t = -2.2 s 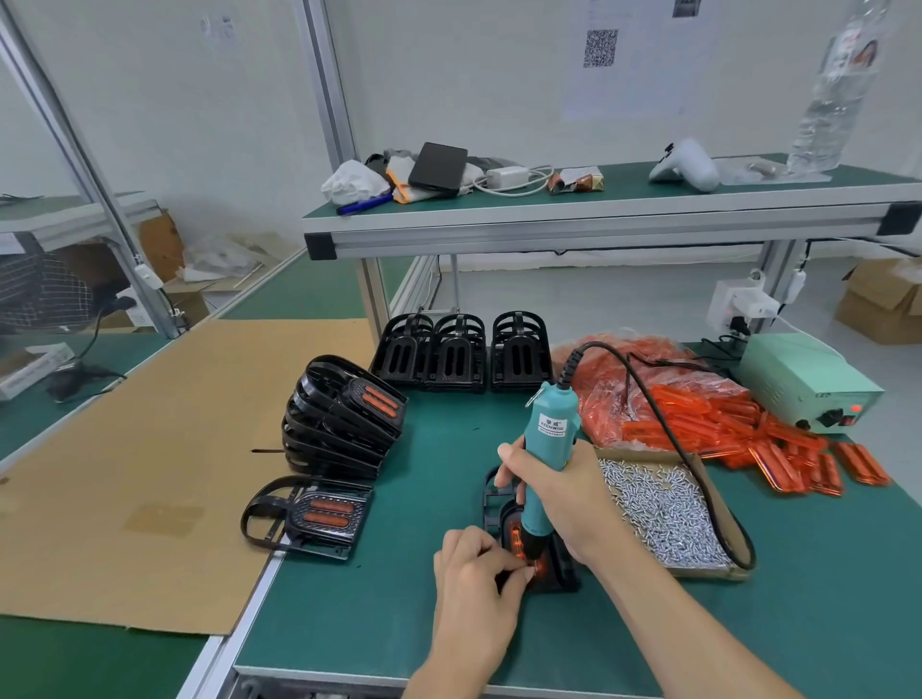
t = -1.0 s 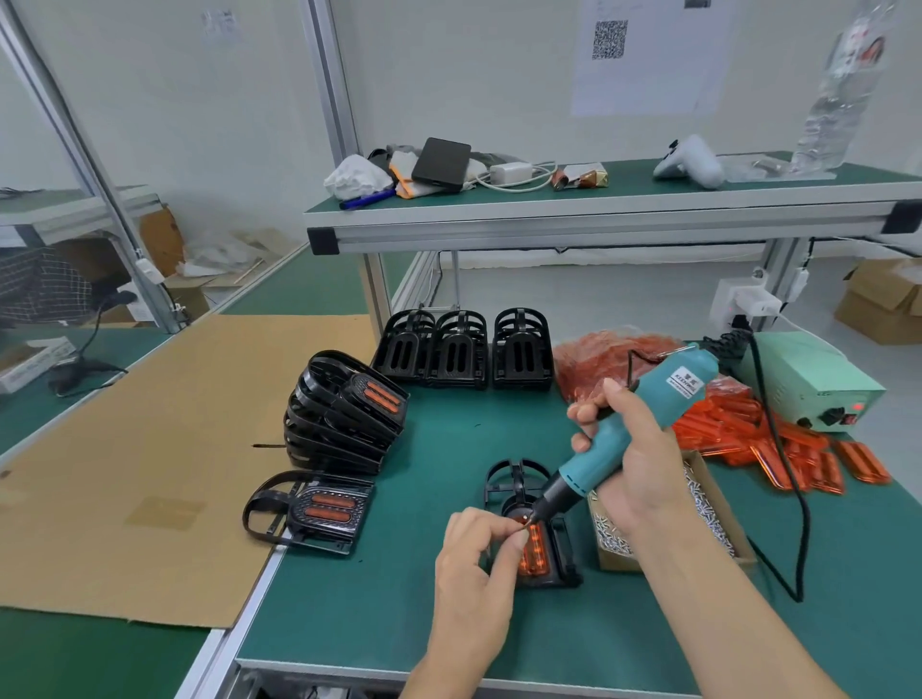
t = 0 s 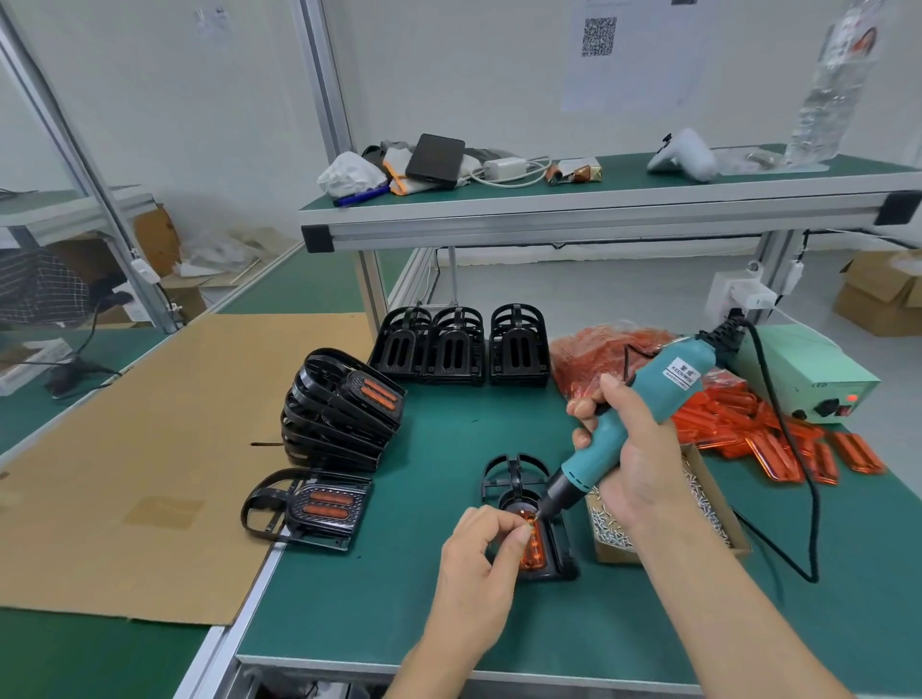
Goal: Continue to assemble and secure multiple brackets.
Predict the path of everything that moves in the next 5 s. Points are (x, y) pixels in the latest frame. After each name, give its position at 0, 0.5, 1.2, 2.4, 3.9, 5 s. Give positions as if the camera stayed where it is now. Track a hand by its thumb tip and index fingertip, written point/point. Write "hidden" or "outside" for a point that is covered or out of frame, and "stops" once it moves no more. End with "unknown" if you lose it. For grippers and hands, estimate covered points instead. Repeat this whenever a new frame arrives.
teal electric screwdriver: (628, 424) (563, 442) (548, 451) (527, 464) (730, 581) (709, 599)
black bracket with orange reflector: (527, 519) (528, 521) (527, 522) (529, 530) (528, 521) (434, 518)
small silver screw: (532, 523) (538, 544) (535, 553) (529, 559) hidden hidden
left hand: (524, 530)/(529, 539) (539, 552)/(534, 547) (536, 556)/(529, 551) (535, 573)/(530, 557) (542, 566)/(537, 559) (413, 508)/(396, 549)
right hand: (593, 383)/(603, 395) (519, 418)/(523, 433) (507, 426)/(512, 443) (478, 460)/(486, 485) (739, 518)/(728, 537) (714, 533)/(701, 553)

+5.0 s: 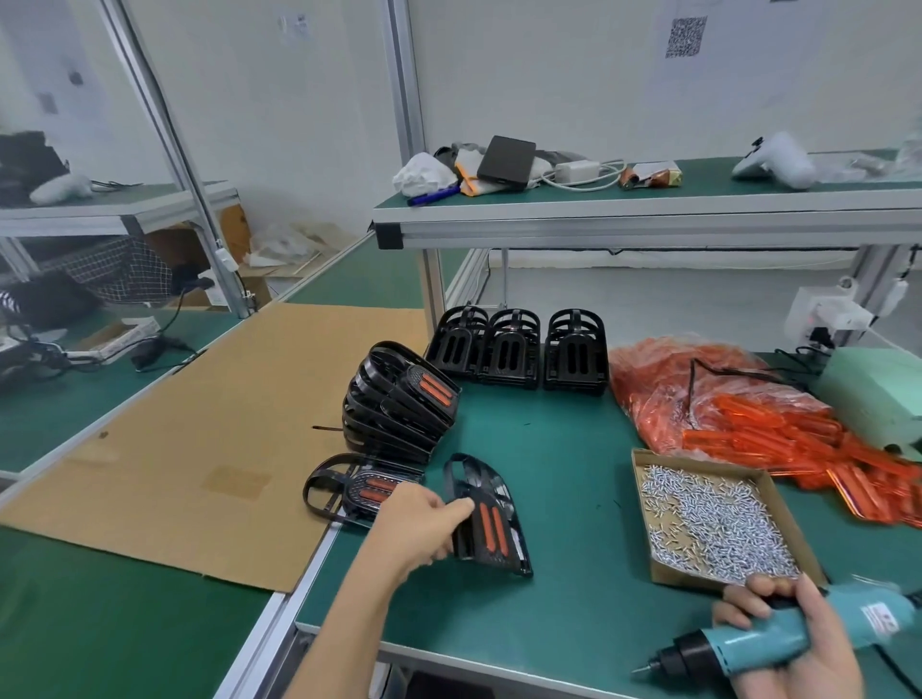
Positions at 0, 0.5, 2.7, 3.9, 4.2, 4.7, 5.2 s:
teal electric screwdriver: (781, 636) (781, 636) (834, 594) (773, 635) stops
black bracket with orange reflector: (486, 516) (480, 530) (364, 479) stops
black plastic bracket: (576, 347) (576, 347) (576, 342) (559, 547) (579, 553) stops
left hand: (466, 504)/(447, 542) (442, 544)/(441, 557) (598, 404)/(595, 367) (498, 546)/(534, 539) (532, 589)/(533, 577) (580, 561)/(573, 536) (748, 462)/(755, 427)
right hand: (789, 566)/(774, 586) (783, 559)/(771, 581) (587, 550)/(555, 545) (773, 573)/(766, 592) (773, 570)/(767, 591) (772, 569)/(764, 589) (767, 570)/(756, 586)

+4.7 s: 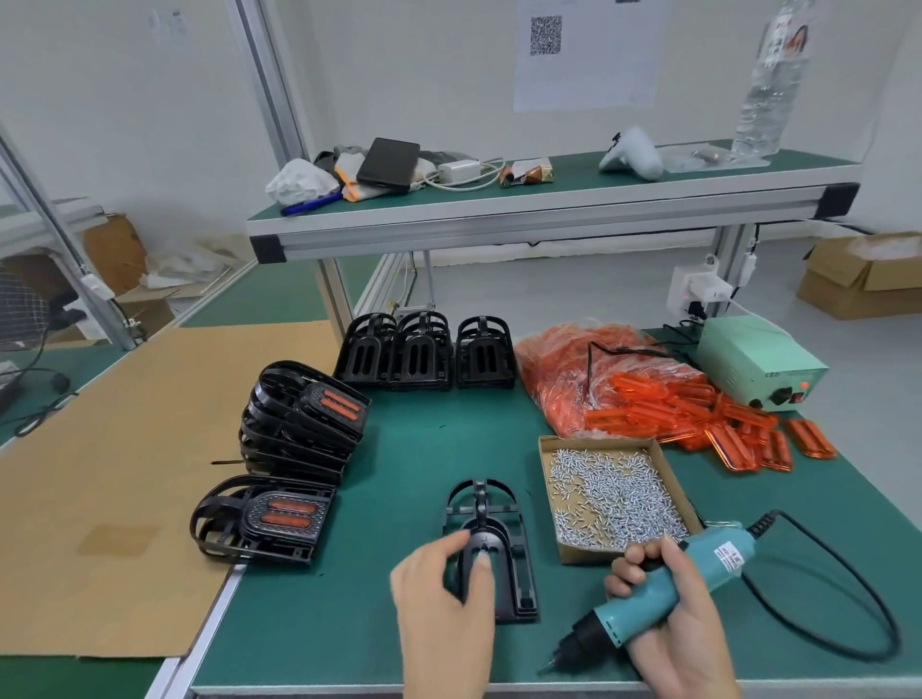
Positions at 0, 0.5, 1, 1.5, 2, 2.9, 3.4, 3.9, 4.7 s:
orange reflector insert: hidden hidden hidden hidden (563, 421) (488, 574) (488, 566) (488, 565) (497, 538)
left hand: (486, 561)/(477, 536) (637, 435)/(641, 402) (625, 429)/(610, 416) (648, 418)/(638, 417) (552, 415)/(548, 406) (483, 603)/(475, 607) (492, 587)/(497, 582) (497, 595)/(499, 588) (502, 547)/(500, 552)

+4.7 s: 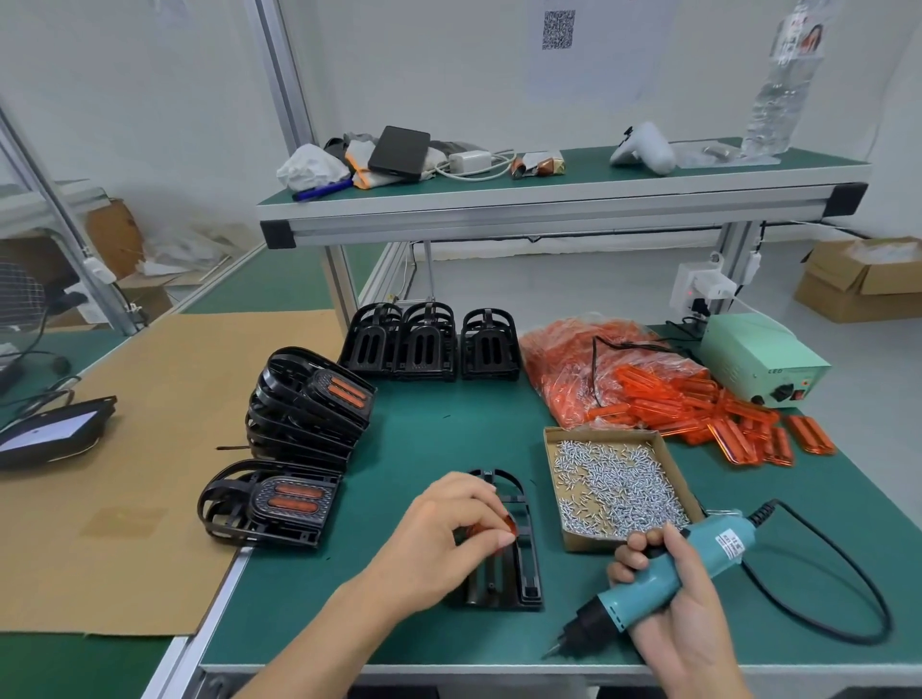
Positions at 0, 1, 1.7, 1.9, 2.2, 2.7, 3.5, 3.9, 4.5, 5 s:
teal electric screwdriver: (663, 579) (663, 580) (662, 580) (662, 580) (662, 582) (664, 584) (661, 584) (667, 576) (642, 502) (640, 504)
orange reflector insert: (504, 525) (496, 568) (492, 557) (490, 556) (491, 552) (477, 551) stops
small silver screw: hidden hidden hidden hidden hidden hidden (589, 486) (547, 539) (507, 538) (502, 549)
left hand: (510, 532)/(508, 537) (494, 522)/(473, 529) (499, 579)/(502, 539) (499, 578)/(502, 530) (513, 569)/(504, 531) (579, 509)/(583, 507) (591, 481)/(585, 498) (544, 547)/(552, 544) (494, 534)/(515, 555) (487, 533)/(506, 566)
right hand: (657, 522)/(651, 541) (657, 522)/(649, 539) (657, 522)/(651, 540) (656, 521)/(650, 540) (659, 522)/(651, 540) (661, 524)/(651, 541) (658, 526)/(649, 543) (667, 517)/(661, 535) (657, 442)/(650, 461) (647, 445)/(639, 467)

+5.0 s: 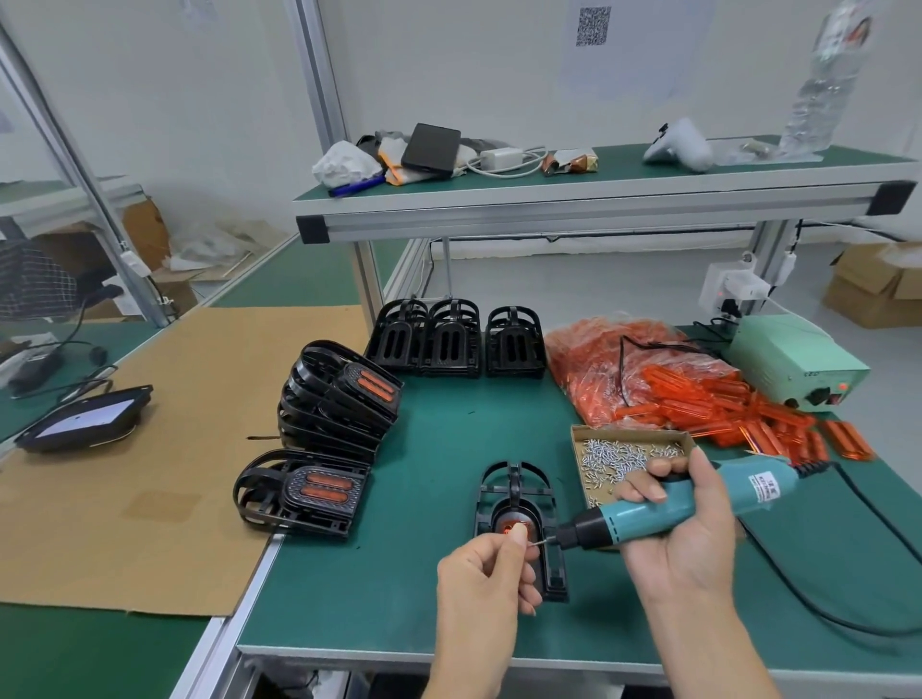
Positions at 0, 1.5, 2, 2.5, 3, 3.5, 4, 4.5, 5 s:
teal electric screwdriver: (677, 503) (552, 421) (544, 422) (520, 427) (518, 431) (578, 404) (737, 581) (727, 591) (726, 591)
small silver screw: (534, 543) (521, 512) (521, 519) (518, 519) hidden hidden hidden hidden hidden
left hand: (519, 527)/(539, 561) (524, 514)/(520, 519) (522, 519)/(519, 517) (518, 524)/(512, 513) (520, 562)/(515, 558) (537, 574)/(516, 550) (549, 575)/(522, 541) (607, 504)/(614, 507) (617, 494)/(616, 500)
right hand: (684, 444)/(677, 465) (515, 390)/(518, 410) (505, 397)/(508, 420) (478, 409)/(484, 435) (475, 421)/(487, 446) (534, 380)/(545, 388) (741, 521)/(734, 541) (732, 533)/(723, 549) (730, 532)/(721, 548)

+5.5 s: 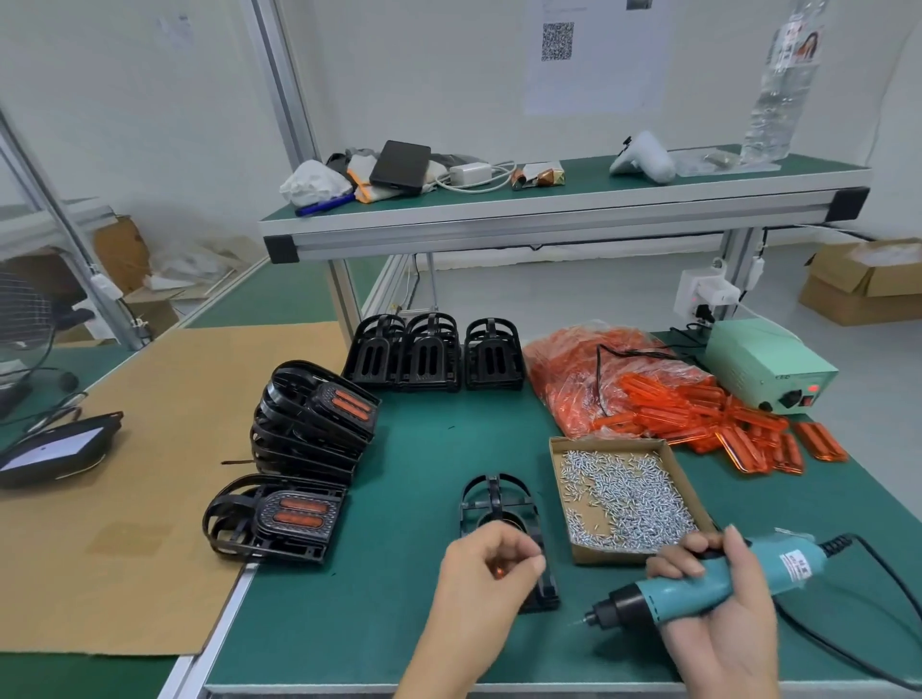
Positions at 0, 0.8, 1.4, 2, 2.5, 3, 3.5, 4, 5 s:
teal electric screwdriver: (713, 582) (680, 556) (670, 544) (547, 484) (527, 481) (504, 484) (494, 486) (498, 490) (694, 596)
black plastic bracket: (503, 530) (503, 530) (503, 530) (500, 546) (501, 546) (499, 548) (501, 551) (510, 562) (514, 533)
small silver screw: (542, 558) (534, 599) (533, 609) (511, 587) (509, 582) (510, 583) (507, 586) (511, 588) hidden
left hand: (541, 566)/(542, 561) (523, 592)/(535, 610) (525, 602)/(540, 618) (513, 593)/(512, 587) (513, 588)/(510, 589) (508, 586)/(500, 593) (510, 592)/(503, 589) (512, 595)/(504, 601) (576, 577)/(525, 542)
right hand: (719, 525)/(709, 545) (696, 495)/(686, 514) (667, 483)/(663, 506) (502, 452)/(506, 476) (482, 455)/(487, 483) (456, 470)/(466, 497) (443, 482)/(460, 511) (447, 494)/(464, 517) (710, 539)/(700, 556)

